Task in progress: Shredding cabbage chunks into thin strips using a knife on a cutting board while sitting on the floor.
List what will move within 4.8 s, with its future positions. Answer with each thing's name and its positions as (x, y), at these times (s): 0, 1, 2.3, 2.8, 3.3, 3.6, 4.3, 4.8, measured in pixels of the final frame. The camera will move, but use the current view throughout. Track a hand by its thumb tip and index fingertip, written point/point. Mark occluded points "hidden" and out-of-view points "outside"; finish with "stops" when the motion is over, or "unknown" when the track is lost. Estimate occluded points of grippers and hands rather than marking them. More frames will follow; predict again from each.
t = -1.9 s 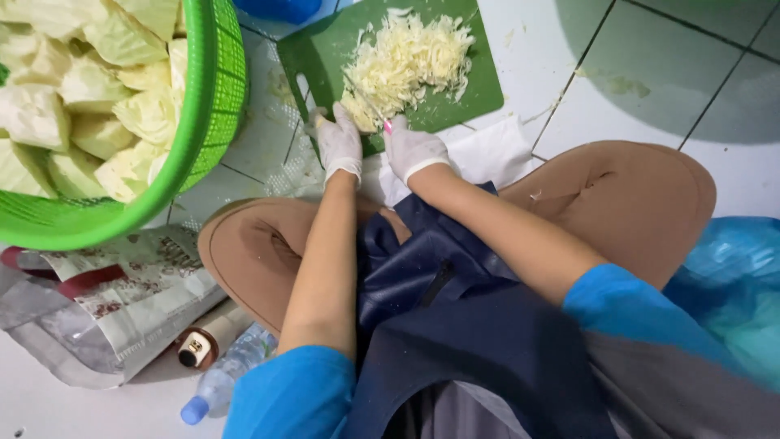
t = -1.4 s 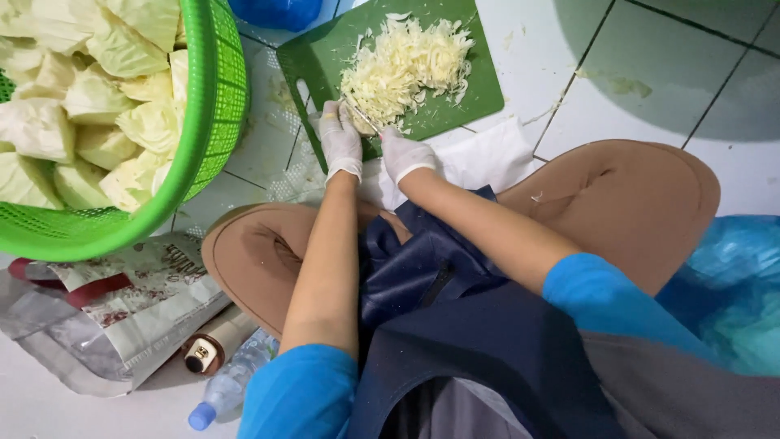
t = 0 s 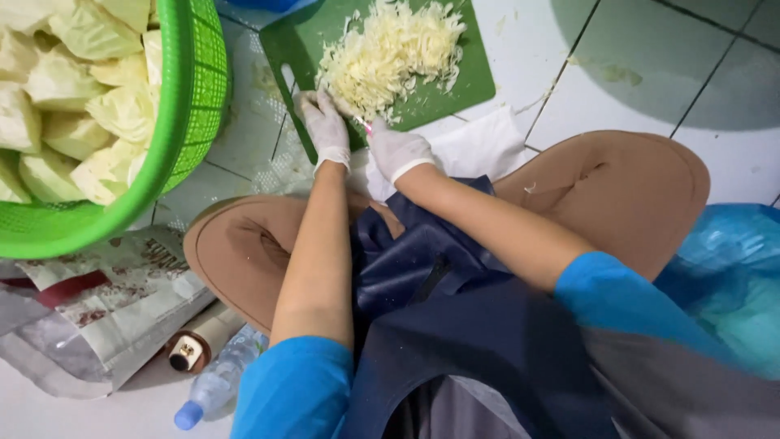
small cabbage piece: (341, 107) (336, 108) (293, 79) (328, 106) (328, 104) (329, 113) (343, 107) (346, 105)
left hand: (323, 89)/(315, 91) (341, 97)/(338, 101) (316, 73)/(306, 90) (349, 109)/(340, 112) (346, 104)/(337, 107) (340, 107)/(338, 115) (336, 99)/(328, 100) (338, 95)/(334, 102)
right hand: (381, 117)/(399, 142) (377, 132)/(388, 131) (380, 136)/(400, 133) (388, 139)/(400, 143) (387, 140)/(394, 137) (382, 132)/(395, 133) (380, 130)/(395, 125) (382, 139)/(392, 135)

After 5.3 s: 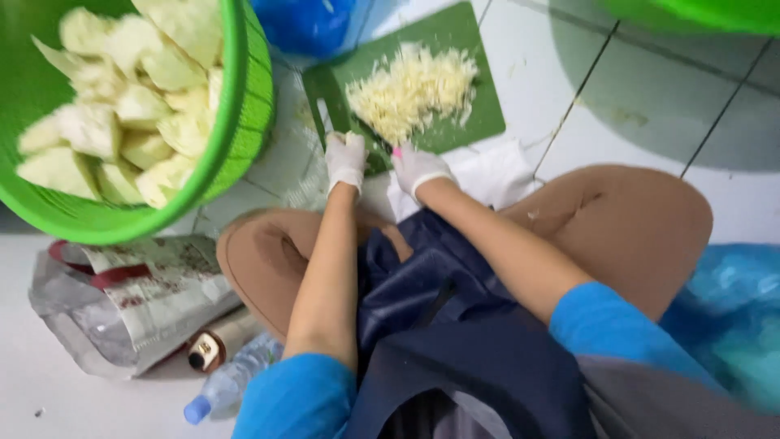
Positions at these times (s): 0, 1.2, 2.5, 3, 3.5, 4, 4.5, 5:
pink-handled knife: (383, 141) (483, 2) outside outside (627, 2) outside (554, 19) (548, 16)
green cutting board: (405, 93) (393, 82) (341, 87) outside outside (404, 105) (418, 105) (418, 105)
pile of shredded cabbage: (411, 88) (411, 88) (353, 46) outside hidden hidden hidden hidden
left hand: (354, 129)/(347, 133) (318, 124)/(296, 111) (252, 194)/(237, 176) outside outside (321, 168)/(318, 155) (285, 115)/(299, 125) (189, 42)/(165, 10)
right hand: (394, 156)/(408, 158) (484, 42)/(496, 54) (672, 28)/(660, 47) (626, 37)/(617, 59) (625, 37)/(616, 59) (593, 48)/(593, 65) (560, 48)/(560, 61) (552, 41)/(552, 58)

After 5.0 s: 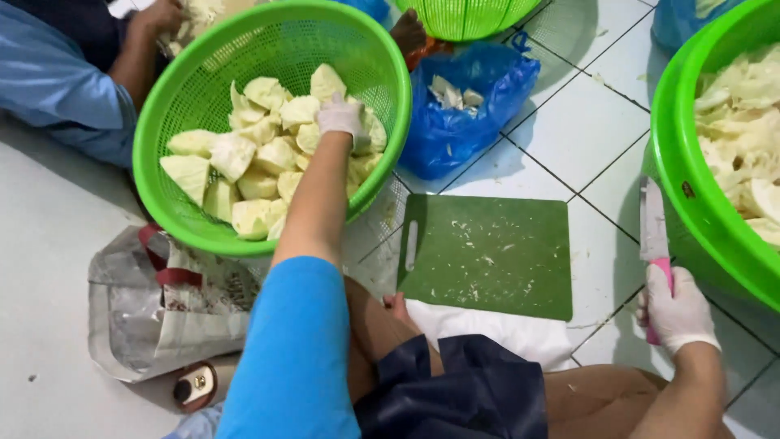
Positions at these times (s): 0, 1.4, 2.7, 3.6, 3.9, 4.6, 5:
pink-handled knife: (657, 250) (513, 229) (494, 279) (494, 280) (498, 286) (495, 277) (493, 278)
cabbage wedge: (353, 134) (483, 256) (477, 258) (477, 261) (476, 261) stops
left hand: (360, 133)/(358, 107) (492, 253)/(471, 230) (480, 240)/(464, 230) (482, 242)/(469, 235) (479, 244)/(464, 234) (475, 244)/(464, 236) (473, 255)/(456, 247)
right hand: (656, 270)/(649, 282) (496, 249)/(506, 254) (500, 314)/(503, 319) (497, 313)/(501, 318) (498, 317)/(502, 322) (496, 300)/(499, 306) (496, 302)/(502, 306)

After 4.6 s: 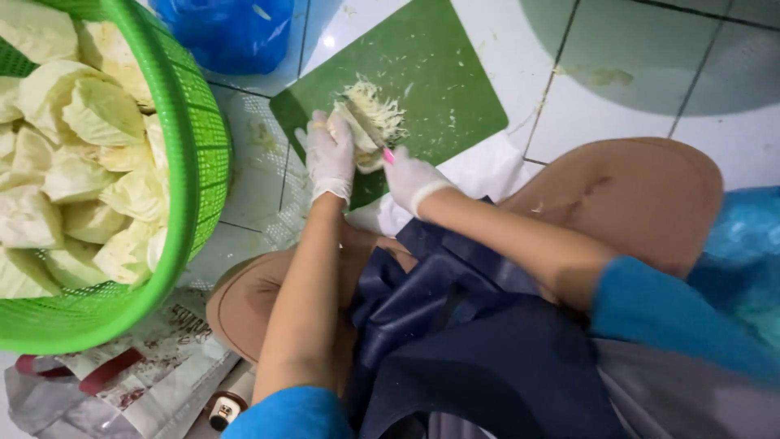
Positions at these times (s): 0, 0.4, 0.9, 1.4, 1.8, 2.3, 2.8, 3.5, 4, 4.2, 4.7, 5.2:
pink-handled knife: (375, 138) (379, 138) (386, 142) (394, 151) (388, 149) (389, 145) (388, 137) (382, 136) (376, 138) (375, 131) (376, 140) (393, 129)
cabbage wedge: (360, 137) (361, 138) (355, 133) (358, 133) (356, 140) (355, 133) (358, 135) (353, 126) (350, 122) (346, 114) (344, 118) (342, 126)
left hand: (338, 117)/(327, 115) (351, 127)/(332, 131) (366, 130)/(333, 111) (365, 130)/(336, 124) (368, 138)/(341, 133) (380, 137)/(341, 145) (379, 144)/(358, 155) (349, 123)/(328, 109) (346, 112)/(334, 105) (341, 109)/(331, 107) (345, 110)/(335, 117) (344, 125)/(331, 124)
right hand: (389, 161)/(401, 161) (396, 160)/(408, 157) (406, 166)/(416, 164) (413, 167)/(418, 169) (407, 170)/(411, 170) (406, 172)/(409, 167) (402, 151)/(408, 162) (406, 162)/(409, 156) (392, 160)/(399, 158) (395, 149)/(398, 165) (400, 172)/(401, 171) (412, 154)/(417, 142)

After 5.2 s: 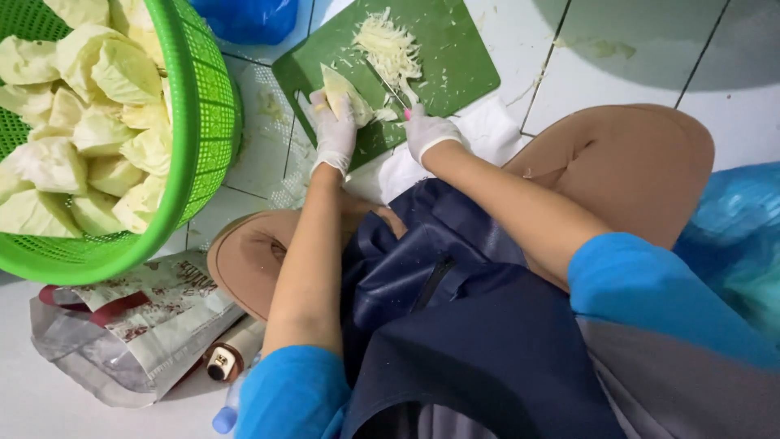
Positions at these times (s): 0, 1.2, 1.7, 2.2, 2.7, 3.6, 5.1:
pink-handled knife: (397, 100) (380, 109) (378, 122) (375, 109) (370, 114) (387, 110) outside
cabbage wedge: (346, 98) (349, 94) (346, 104) (349, 107) (336, 111) (340, 105) (330, 65)
left hand: (348, 97)/(334, 96) (336, 76)/(330, 79) (334, 82)/(330, 88) (333, 87)/(335, 96) (315, 83)/(324, 102) (307, 88)/(327, 102) (331, 49)/(322, 59)
right hand: (416, 126)/(422, 114) (397, 147)/(404, 144) (395, 144)/(404, 142) (396, 129)/(402, 127) (386, 134)/(402, 131) (404, 132)/(420, 126) outside/(479, 1)

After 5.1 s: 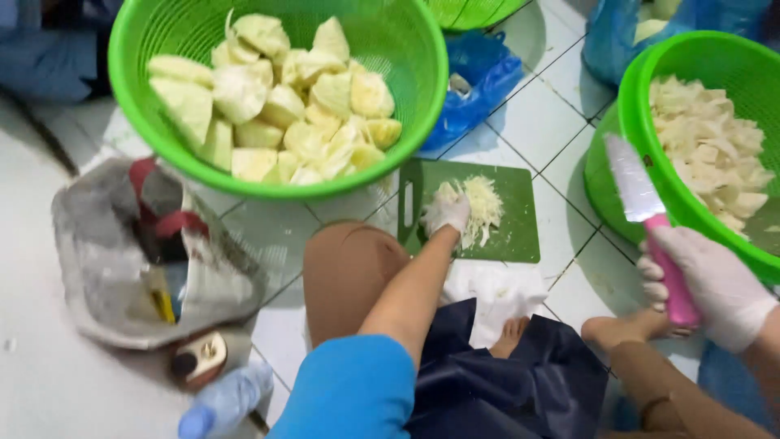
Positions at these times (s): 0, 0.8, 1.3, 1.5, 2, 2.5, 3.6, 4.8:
pink-handled knife: (652, 219) (580, 193) (510, 234) (531, 213) (539, 225) (534, 251) (467, 227) (470, 218)
cabbage wedge: (445, 199) (481, 158) (444, 175) (451, 192) (444, 204) (449, 205) (450, 211) (453, 202)
left hand: (459, 192)/(438, 192) (492, 154)/(474, 152) (455, 169)/(440, 166) (458, 190)/(444, 184) (447, 197)/(435, 191) (453, 193)/(441, 194) (465, 196)/(445, 187) (461, 189)/(444, 182)
right hand: (664, 226)/(653, 247) (566, 214)/(565, 226) (503, 242)/(508, 249) (525, 228)/(533, 228) (533, 243)/(541, 247) (525, 266)/(531, 270) (466, 247)/(467, 254) (470, 238)/(472, 242)

